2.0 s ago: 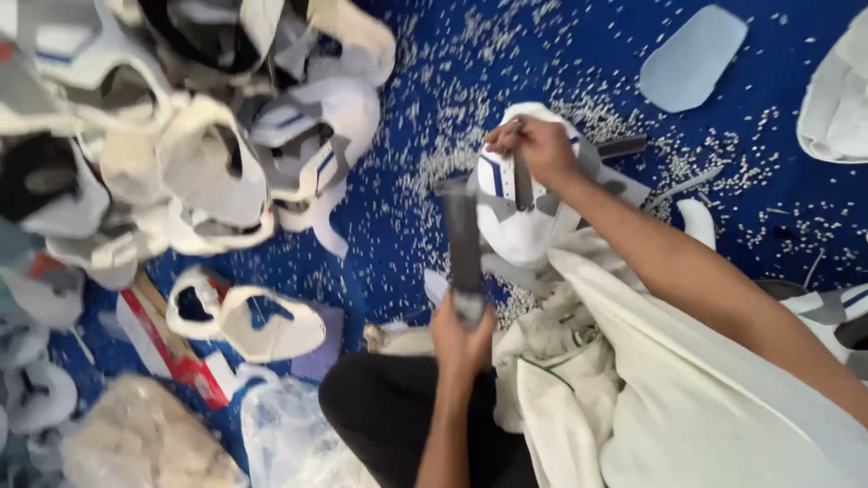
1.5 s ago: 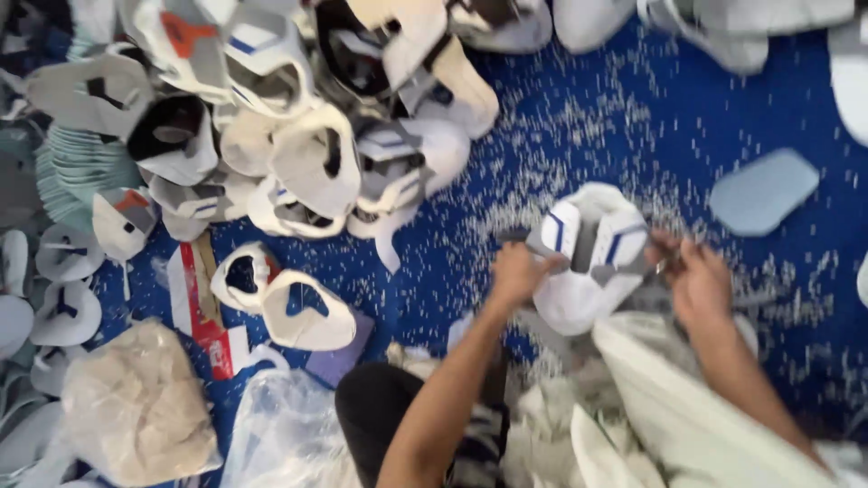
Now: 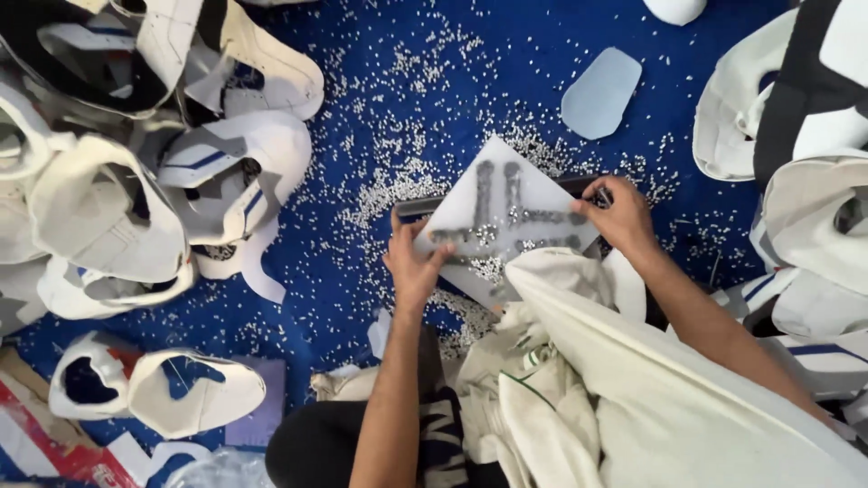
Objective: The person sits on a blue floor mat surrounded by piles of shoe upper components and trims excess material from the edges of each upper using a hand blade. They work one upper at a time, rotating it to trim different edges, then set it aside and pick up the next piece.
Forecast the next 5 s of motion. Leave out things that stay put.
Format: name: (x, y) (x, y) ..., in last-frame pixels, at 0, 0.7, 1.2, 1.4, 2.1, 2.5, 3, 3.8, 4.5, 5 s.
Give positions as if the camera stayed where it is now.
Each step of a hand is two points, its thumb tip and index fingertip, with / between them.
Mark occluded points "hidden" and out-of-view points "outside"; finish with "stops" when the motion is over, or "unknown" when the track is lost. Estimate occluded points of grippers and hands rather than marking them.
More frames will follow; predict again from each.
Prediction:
small metal hole punch: (601, 198) (620, 184) (605, 176) hidden hidden hidden hidden hidden outside outside
white square cutting board: (499, 224) (523, 214) (509, 202) (503, 195) (495, 189) stops
black and white shoe upper: hidden hidden hidden hidden outside outside outside outside (585, 44) (585, 44)
left hand: (454, 253)/(425, 225) (434, 302)/(425, 281) (439, 277)/(432, 268) (431, 270)/(424, 261) (412, 288)/(402, 277) (405, 295)/(394, 282) (420, 275)/(413, 265) (415, 280)/(409, 264) (445, 297)/(436, 280) (445, 296)/(436, 278)
right hand: (573, 208)/(591, 201) (595, 189)/(610, 187) (586, 184)/(601, 178) (575, 201)/(595, 164) (578, 243)/(583, 220) outside (812, 41)/(865, 28) (589, 92)/(597, 66) outside (681, 0)/outside

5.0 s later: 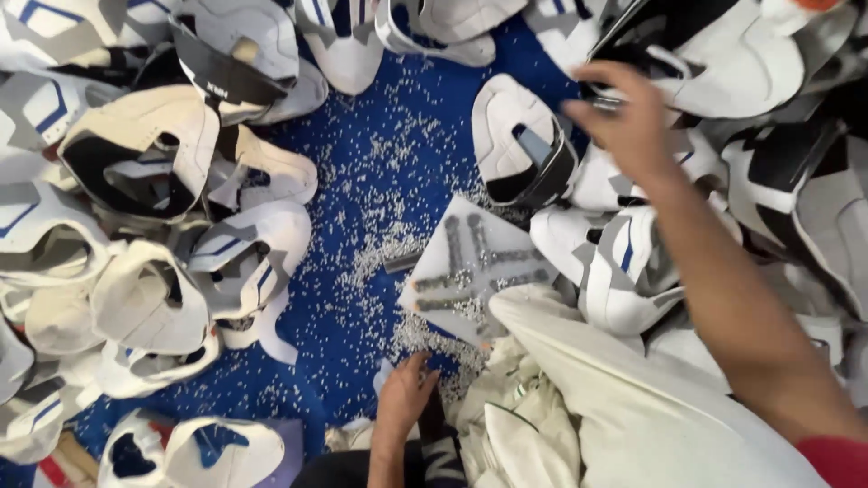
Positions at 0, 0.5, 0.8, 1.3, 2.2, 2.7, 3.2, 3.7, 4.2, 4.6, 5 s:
flat metal striking bar with wrapped handle: (426, 440) (426, 440) (426, 440) (426, 440) (426, 440) (421, 432) (408, 478) (395, 386) (439, 345) (449, 336) (456, 323)
small metal hole punch: (605, 102) (509, 191) hidden hidden (486, 255) (469, 271) (465, 289) (468, 260) (476, 245) (477, 239) (479, 232)
black and white shoe upper: (522, 142) (449, 199) (455, 273) (438, 235) (462, 269) (464, 272) (461, 271) (464, 272) (468, 267) (464, 263) (467, 260)
left hand: (435, 376)/(426, 358) (406, 317)/(362, 285) (419, 314)/(417, 284) (398, 232)/(396, 212) (481, 366)/(474, 336) (440, 453)/(399, 417) (464, 423)/(422, 381) (442, 415)/(414, 411) (471, 387)/(443, 381) (472, 370)/(448, 362) (477, 363)/(451, 359)
right hand: (588, 110)/(599, 67) (498, 199)/(489, 175) (492, 278)/(473, 249) (463, 217)/(448, 195) (478, 260)/(475, 257) (466, 276)/(464, 279) (466, 293)/(448, 285) (463, 257)/(461, 262) (466, 253)/(464, 259) (468, 254)/(465, 259) (476, 255)/(462, 253)

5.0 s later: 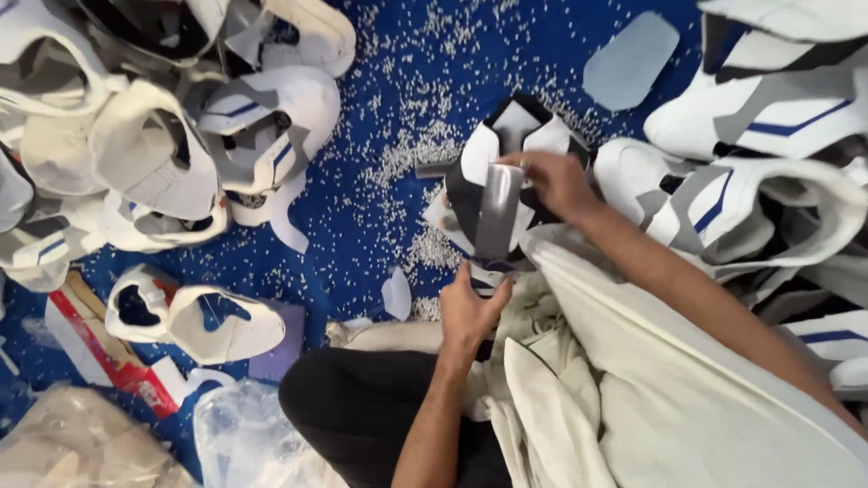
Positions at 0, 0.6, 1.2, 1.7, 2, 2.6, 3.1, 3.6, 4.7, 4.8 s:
flat metal striking bar with wrapped handle: (494, 237) (487, 250) (451, 261) (372, 456) (464, 255) (461, 245) (459, 248) (460, 252) (447, 269) (430, 296)
small metal hole punch: (537, 138) (543, 126) (564, 108) (488, 176) hidden hidden hidden (490, 160) (530, 117) (576, 104)
black and white shoe upper: (515, 169) (511, 176) (515, 192) (514, 181) (514, 169) (513, 166) (514, 174) stops
left hand: (510, 282)/(481, 274) (512, 291)/(479, 277) (482, 302)/(457, 298) (471, 435)/(422, 399) (488, 296)/(458, 291) (480, 293)/(454, 284) (481, 292)/(458, 287) (483, 287)/(458, 285) (471, 313)/(448, 305) (444, 345)/(414, 340)
right hand: (528, 164)/(512, 160) (536, 120)/(529, 131) (552, 110)/(548, 108) (481, 181)/(474, 183) (488, 205)/(466, 195) (484, 190)/(467, 181) (476, 184)/(465, 176) (483, 154)/(475, 155) (531, 116)/(521, 126) (578, 92)/(564, 102)

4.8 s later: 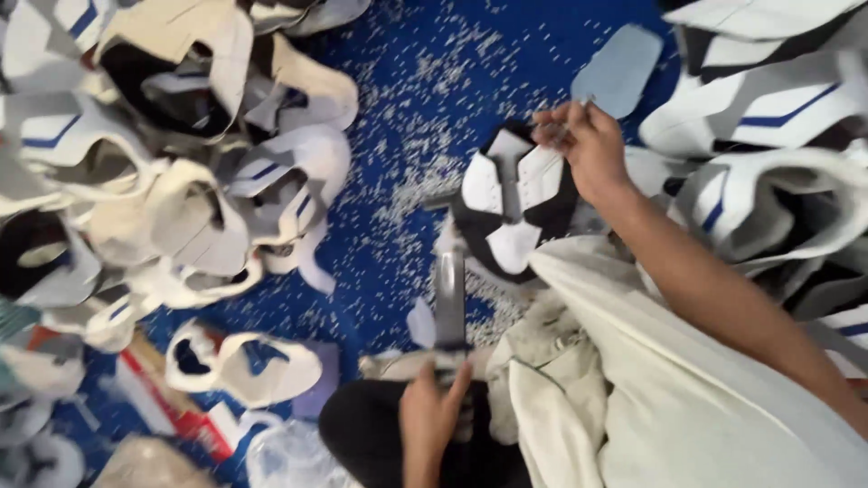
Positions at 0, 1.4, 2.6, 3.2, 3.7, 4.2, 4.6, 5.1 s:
flat metal striking bar with wrapped handle: (450, 319) (439, 352) (450, 329) (423, 316) (472, 286) (328, 432) (461, 274) (472, 271)
small metal hole punch: (570, 122) hidden (521, 185) (517, 202) (523, 195) (517, 182) (518, 181) (526, 174)
black and white shoe upper: (753, 14) (488, 160) (511, 202) (517, 196) (517, 188) (510, 194) stops
left hand: (467, 366)/(439, 362) (443, 141)/(433, 124) (484, 362)/(447, 319) (486, 386)/(432, 332) (511, 330)/(486, 314) (478, 381)/(426, 363) (511, 317)/(481, 304) (515, 311)/(486, 299)
right hand: (569, 112)/(557, 122) (517, 140)/(511, 104) (511, 190)/(513, 190) (518, 208)/(508, 207) (523, 188)/(512, 190) (513, 183)/(507, 189) (515, 177)/(509, 180) (520, 173)/(514, 175)

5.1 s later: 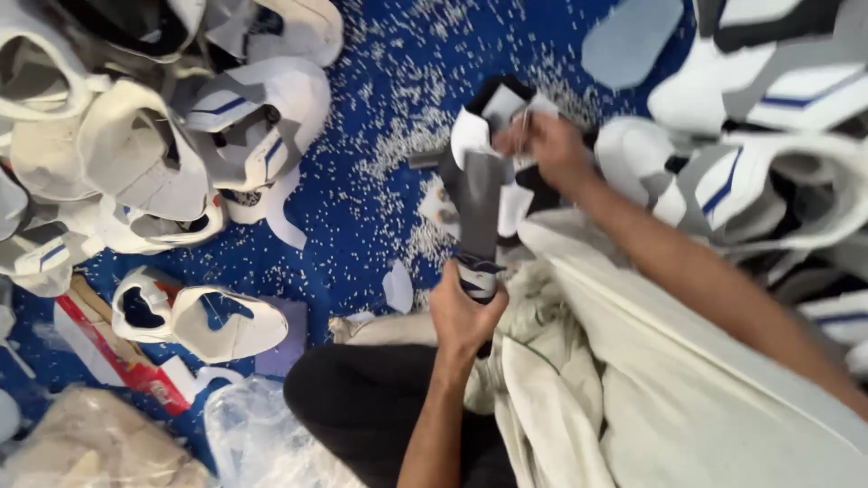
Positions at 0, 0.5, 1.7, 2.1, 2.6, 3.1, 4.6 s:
flat metal striking bar with wrapped handle: (479, 237) (470, 233) (446, 252) (336, 432) (446, 262) (395, 412) (388, 337)
small metal hole punch: (525, 131) (523, 104) (541, 89) (481, 153) (489, 142) (476, 166) (482, 118)
left hand: (503, 280)/(473, 266) (500, 278)/(470, 263) (484, 289)/(453, 287) (458, 398)/(400, 360) (482, 300)/(452, 294) (478, 319)/(433, 304) (468, 288)/(430, 281)
right hand: (519, 129)/(512, 131) (519, 100)/(515, 113) (530, 92)/(528, 91) (477, 160)/(473, 161) (484, 152)/(482, 156) (482, 170)/(468, 172) (478, 120)/(477, 127)

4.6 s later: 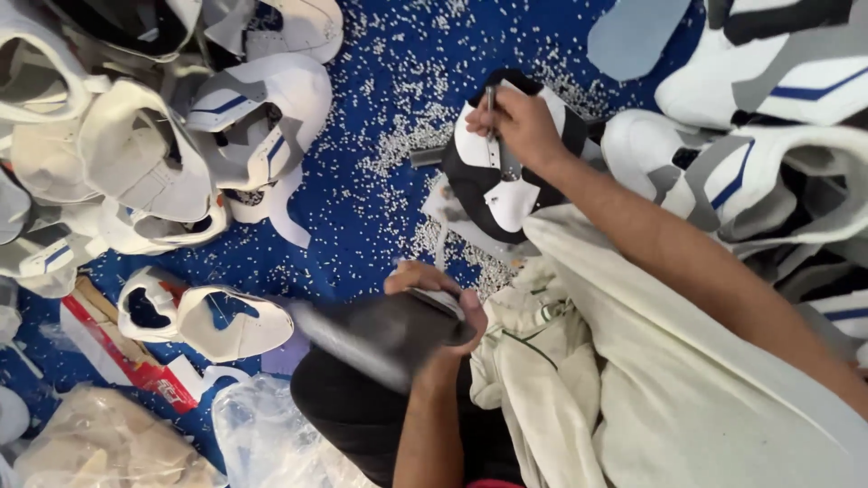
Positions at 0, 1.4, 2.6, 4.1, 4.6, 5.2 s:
flat metal striking bar with wrapped handle: (393, 332) (462, 307) (462, 307) (456, 291) (384, 319) (444, 263)
small metal hole punch: (491, 111) outside hidden (519, 144) (511, 159) (520, 142)
black and white shoe upper: (513, 156) (547, 128) (218, 60) stops
black and white shoe upper: (784, 16) outside (522, 103) (517, 145) (510, 147) (514, 161)
left hand: (475, 284)/(437, 277) (494, 139)/(465, 129) (459, 121)/(470, 77) (470, 336)/(432, 286) (469, 358)/(390, 301) (488, 307)/(453, 305)
right hand: (486, 113)/(486, 120) outside (551, 136)/(561, 45) (511, 146)/(510, 146) (511, 171)/(498, 164) (518, 135)/(513, 143)

